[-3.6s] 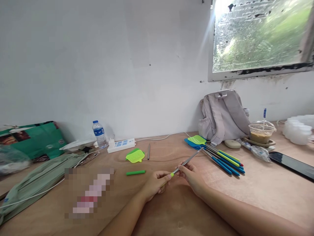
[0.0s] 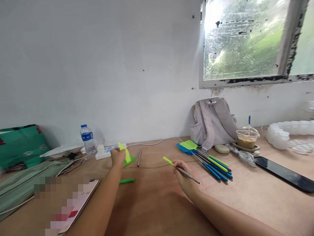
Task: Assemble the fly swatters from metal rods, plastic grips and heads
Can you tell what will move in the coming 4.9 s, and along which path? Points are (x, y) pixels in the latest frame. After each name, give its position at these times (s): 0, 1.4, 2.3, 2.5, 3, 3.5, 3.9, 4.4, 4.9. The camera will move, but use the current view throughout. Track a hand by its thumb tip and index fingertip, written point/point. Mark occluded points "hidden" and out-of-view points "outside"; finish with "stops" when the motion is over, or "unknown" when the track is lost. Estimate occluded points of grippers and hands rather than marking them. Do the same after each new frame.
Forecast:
metal rod: (187, 174) (160, 165) (162, 162) (162, 162) (159, 164) (159, 168) (161, 169) stops
lime yellow plastic grip: (168, 161) (165, 191) stops
lime yellow swatter head: (125, 153) (147, 134) (147, 132) (148, 132) (147, 133) (151, 138) (154, 139) (159, 141) (158, 141)
left hand: (125, 148)/(121, 146) (148, 137)/(140, 132) (147, 137)/(140, 131) (150, 139)/(143, 130) (148, 139)/(143, 129) (152, 144)/(147, 134) (154, 147)/(151, 134) (157, 150)/(157, 137) (159, 137)/(156, 128)
right hand: (174, 169)/(175, 168) (165, 184)/(162, 178) (165, 181)/(163, 177) (165, 181)/(165, 180) (163, 182)/(164, 183) (164, 184)/(167, 186) (163, 183)/(165, 181) (164, 194)/(166, 195) (164, 195)/(164, 195)

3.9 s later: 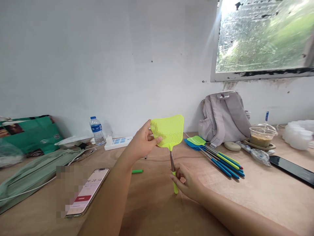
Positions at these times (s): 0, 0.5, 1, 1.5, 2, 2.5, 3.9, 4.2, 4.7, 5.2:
metal rod: (172, 161) (175, 163) (173, 163) (176, 166) (171, 160) (193, 138) (198, 152) stops
lime yellow plastic grip: (175, 183) (176, 183) (175, 181) (176, 183) (174, 180) (202, 149) (209, 166) stops
lime yellow swatter head: (167, 131) (173, 133) (171, 133) (175, 135) (166, 130) (182, 126) (189, 141) stops
metal rod: (147, 152) (147, 152) (147, 152) (147, 152) hidden hidden (146, 148) (155, 152) (171, 165) (175, 165)
left hand: (166, 139)/(162, 127) (169, 143)/(168, 130) (172, 129)/(167, 120) (180, 137)/(179, 136) (171, 134)/(171, 131) (136, 121)/(130, 119) (151, 160)/(152, 160) (152, 157)/(154, 158) (157, 155)/(158, 155) (137, 177)/(141, 172)
right hand: (172, 176)/(173, 174) (172, 186)/(174, 187) (172, 187)/(173, 187) (171, 188)/(175, 191) (170, 190)/(174, 179) (205, 153)/(204, 154) (184, 179)/(179, 178) (182, 179)/(174, 173) (178, 176)/(177, 178) (181, 163)/(182, 165)

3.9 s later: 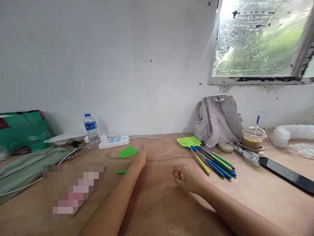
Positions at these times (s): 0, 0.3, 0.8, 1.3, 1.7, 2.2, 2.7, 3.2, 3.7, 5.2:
metal rod: (142, 147) (151, 152) (166, 165) (170, 165) (188, 156) (199, 151) (197, 151) (189, 151) (184, 150) (155, 159)
green plastic grip: (122, 172) (122, 172) (122, 172) (130, 172) (161, 168) (177, 169) (177, 169) (182, 167) (179, 175) (172, 173)
green swatter head: (128, 152) (128, 152) (128, 152) (128, 152) (128, 152) (128, 152) (128, 152) (128, 152) (128, 152) (129, 141)
left hand: (147, 160)/(147, 160) (148, 157)/(150, 158) (154, 155)/(154, 155) (132, 177)/(136, 172) (163, 165)/(163, 160) (180, 168)/(177, 164) (181, 168)/(178, 163) (182, 171)/(186, 167) (184, 169)/(184, 164) (130, 155)/(131, 153)
right hand: (179, 178)/(174, 177) (177, 179)/(170, 172) (173, 175)/(172, 177) (176, 163)/(178, 165) (192, 151)/(190, 151) (209, 148)/(207, 147) (198, 152)/(201, 145) (188, 155)/(190, 146) (182, 160)/(181, 155) (172, 177)/(171, 176)

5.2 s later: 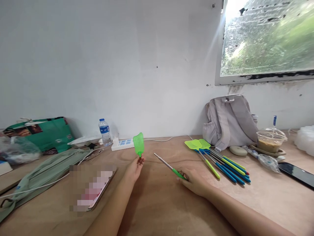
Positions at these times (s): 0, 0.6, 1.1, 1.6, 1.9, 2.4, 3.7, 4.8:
metal rod: (163, 161) (161, 165) (162, 164) (166, 169) (167, 170) (168, 171) (213, 153) (211, 157)
green plastic grip: (179, 175) (178, 176) (179, 175) (181, 178) (180, 180) (188, 184) hidden (225, 172)
green swatter head: (139, 144) (143, 156) (142, 152) (143, 153) (144, 154) (145, 154) (201, 143) (198, 143)
left hand: (140, 157)/(140, 154) (148, 157)/(148, 156) (151, 157)/(150, 156) unknown
right hand: (181, 180)/(180, 179) (179, 180)/(180, 182) (178, 180)/(181, 184) (178, 181)/(183, 188) (177, 182)/(185, 191) (180, 179)/(181, 189) (211, 157)/(218, 155) (177, 176)/(176, 173)

